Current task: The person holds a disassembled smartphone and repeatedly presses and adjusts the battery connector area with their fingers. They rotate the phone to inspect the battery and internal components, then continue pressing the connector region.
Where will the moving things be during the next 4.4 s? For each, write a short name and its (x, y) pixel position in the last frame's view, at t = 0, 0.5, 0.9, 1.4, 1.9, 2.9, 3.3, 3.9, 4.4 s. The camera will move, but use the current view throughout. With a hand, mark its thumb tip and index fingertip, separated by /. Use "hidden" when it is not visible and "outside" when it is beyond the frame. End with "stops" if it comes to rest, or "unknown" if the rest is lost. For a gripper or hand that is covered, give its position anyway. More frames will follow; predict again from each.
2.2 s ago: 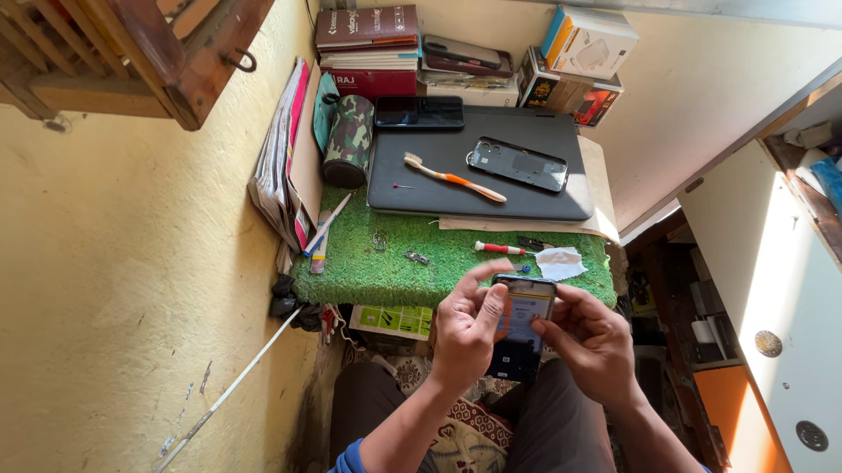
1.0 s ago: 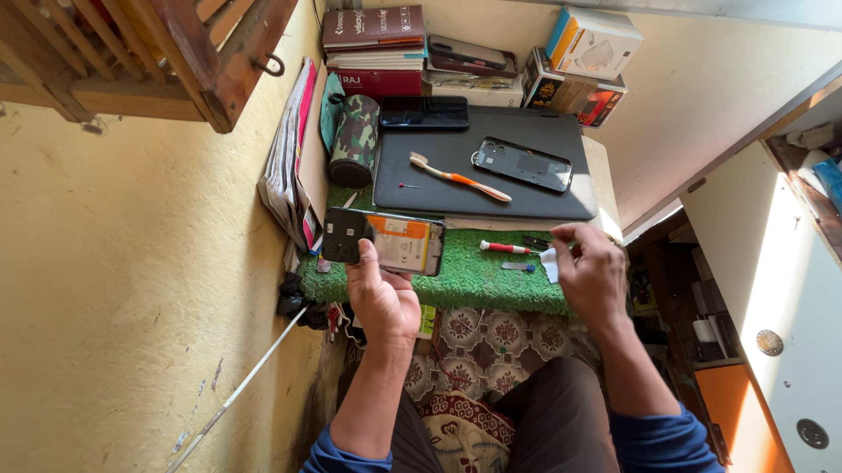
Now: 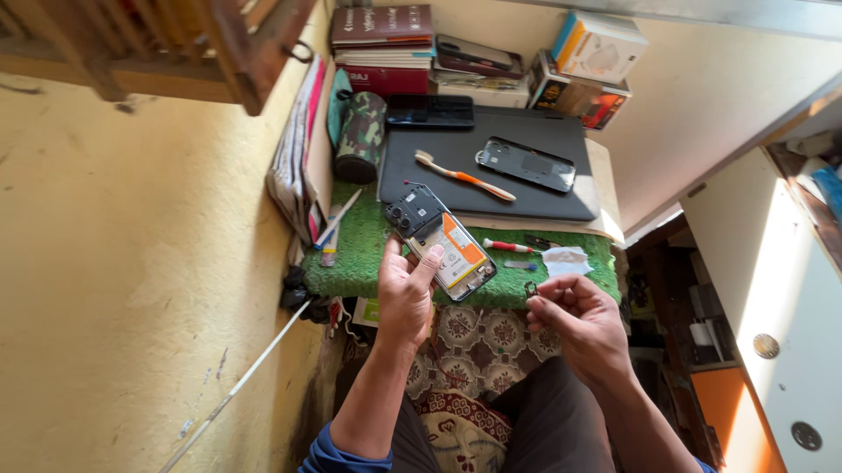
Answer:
opened smartphone with exposed battery: (441, 242) (468, 253) (468, 254) (477, 257) (485, 258) (494, 262) (490, 262) stops
small phone circuit board: (531, 292) (554, 292) (560, 290) (538, 306) (523, 305) stops
left hand: (437, 251)/(426, 227) (472, 272)/(457, 226) (472, 271)/(458, 229) (489, 282)/(454, 227) (505, 295)/(463, 227) (516, 312)/(474, 224) (516, 308)/(469, 223) (509, 307)/(455, 224) (507, 306)/(456, 231)
right hand: (538, 301)/(538, 286) (557, 311)/(567, 295) (559, 308)/(560, 266) (541, 307)/(544, 291) (536, 309)/(538, 292) (538, 310)/(546, 294) (539, 314)/(538, 305) (531, 322)/(530, 304) (530, 327)/(523, 307)

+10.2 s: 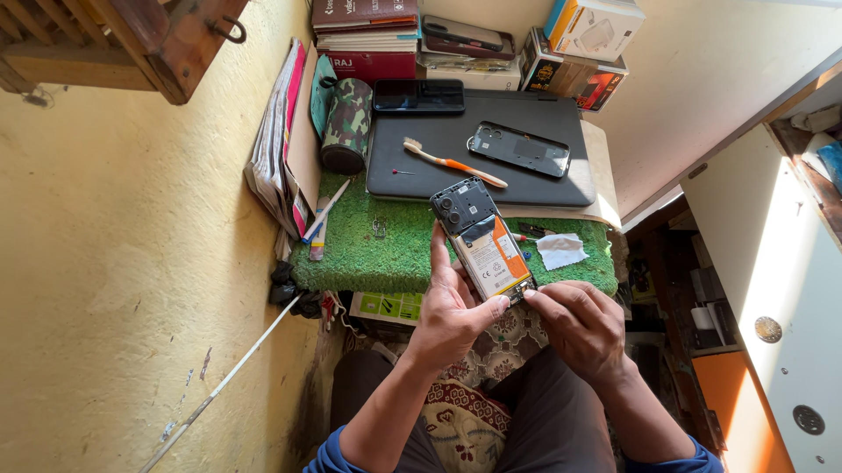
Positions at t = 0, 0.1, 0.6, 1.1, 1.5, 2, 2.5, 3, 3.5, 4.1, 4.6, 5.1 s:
opened smartphone with exposed battery: (483, 243) (482, 243) (476, 246) (478, 246) (471, 244) (477, 248) (482, 248) (488, 253) (487, 252) (496, 256) stops
small phone circuit board: (518, 293) (518, 293) (519, 285) (521, 285) (510, 286) (517, 293) (515, 301) (515, 308) (517, 305) (522, 315) stops
left hand: (505, 300)/(438, 211) (507, 301)/(440, 210) (500, 301)/(434, 233) (501, 305)/(437, 237) (493, 299)/(436, 225) (502, 297)/(451, 217) (504, 301)/(445, 212) (505, 307)/(452, 216) (504, 306)/(450, 215) (509, 318)/(459, 218) stops
right hand: (537, 302)/(532, 291) (534, 298)/(535, 288) (515, 301)/(532, 279) (520, 299)/(532, 278) (516, 302)/(520, 279) (529, 307)/(526, 294) (531, 311)/(527, 298) (543, 318)/(529, 308) (533, 312)/(536, 298) (541, 307)/(552, 300) (534, 312)/(552, 293) (533, 313)/(551, 292)

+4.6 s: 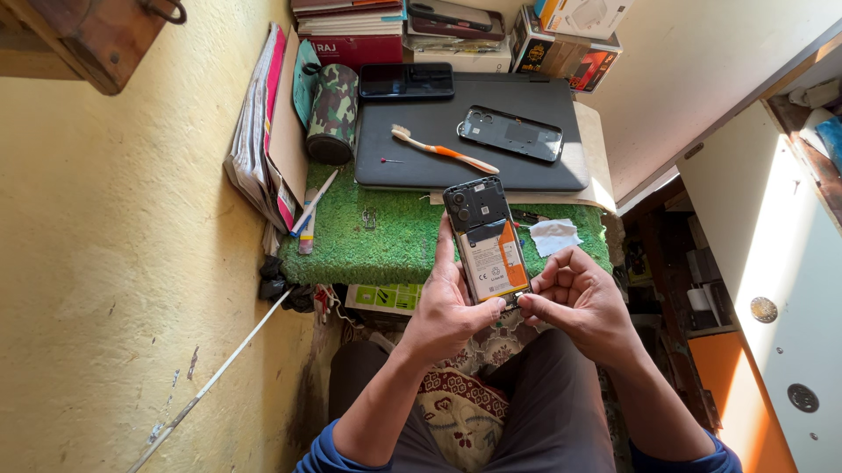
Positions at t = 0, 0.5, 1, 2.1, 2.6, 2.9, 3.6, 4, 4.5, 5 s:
opened smartphone with exposed battery: (487, 243) (486, 242) (492, 244) (488, 250) (484, 244) (481, 241) (483, 242) (455, 236) (499, 265) (506, 324)
small phone circuit board: (514, 300) (513, 300) (512, 303) (514, 299) (516, 296) (513, 294) (516, 295) (510, 269) (547, 239) (511, 268)
left hand: (499, 302)/(447, 207) (498, 303)/(444, 208) (494, 299)/(446, 208) (499, 298)/(458, 207) (499, 296)/(446, 206) (498, 296)/(442, 204) (506, 305)/(454, 201) (506, 287)/(469, 227) (406, 251)/(487, 254) (488, 273)/(514, 276)
right hand: (528, 300)/(546, 280) (527, 300)/(546, 278) (518, 300)/(541, 273) (532, 301)/(534, 285) (536, 306)/(534, 290) (540, 304)/(528, 290) (532, 301)/(528, 294) (532, 282)/(543, 249) (559, 251)/(558, 236) (530, 274)/(526, 262)

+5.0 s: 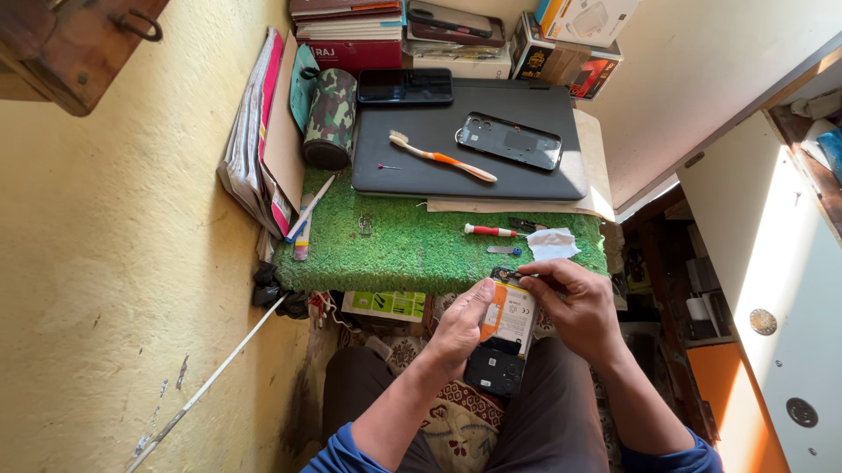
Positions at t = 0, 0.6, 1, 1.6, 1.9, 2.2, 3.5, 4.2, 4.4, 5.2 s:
opened smartphone with exposed battery: (503, 332) (506, 333) (507, 334) (503, 333) (505, 335) (506, 337) (509, 345) (516, 346) (513, 344) (505, 348)
small phone circuit board: (509, 276) (509, 281) (509, 284) (503, 283) (507, 286) (507, 288) (512, 301) hidden hidden (513, 295)
left hand: (485, 280)/(511, 284) (486, 284)/(526, 293) (485, 286)/(527, 278) (487, 287)/(517, 296) (487, 287)/(522, 297) (490, 289)/(527, 300) (503, 300)/(505, 319) (509, 311)/(516, 313) (504, 303)/(513, 316) (490, 288)/(505, 313)
right hand: (528, 282)/(524, 270) (531, 285)/(529, 271) (533, 294)/(530, 276) (522, 302)/(517, 279) (527, 299)/(523, 281) (532, 304)/(526, 284) (530, 307)/(526, 293) (534, 313)/(527, 303) (530, 308)/(525, 293) (530, 305)/(531, 289)

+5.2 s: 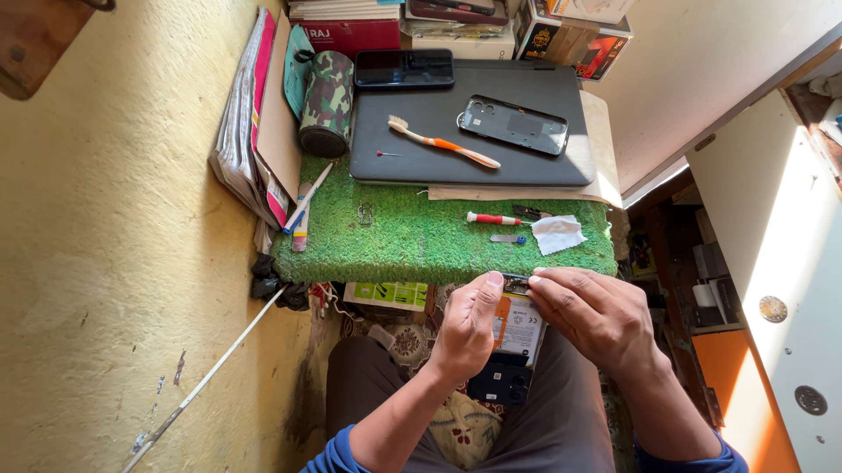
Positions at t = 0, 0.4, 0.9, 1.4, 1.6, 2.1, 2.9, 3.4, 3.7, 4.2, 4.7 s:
opened smartphone with exposed battery: (509, 339) (508, 339) (512, 329) (521, 331) (515, 338) (512, 340) (506, 333) (514, 315) (483, 253) (468, 239) (478, 246)
small phone circuit board: (517, 285) (515, 285) (517, 285) (522, 298) (520, 291) (515, 286) (510, 283) (505, 283) (502, 283) (496, 284) (491, 294)
left hand: (494, 278)/(508, 303) (495, 278)/(506, 304) (502, 282)/(515, 300) (510, 295)/(523, 303) (505, 285)/(510, 313) (504, 283)/(513, 310) (493, 279)/(509, 298) (507, 284)/(518, 287) (442, 243)/(430, 221) (480, 271)/(456, 208) (478, 271)/(468, 208)
right hand: (534, 295)/(536, 278) (531, 299)/(531, 280) (532, 291)/(538, 273) (541, 298)/(537, 284) (537, 297)/(540, 277) (531, 291)/(527, 282) (531, 285)/(524, 277) (549, 268)/(543, 263) (542, 264)/(542, 257) (511, 293)/(524, 265) (513, 302)/(515, 287)

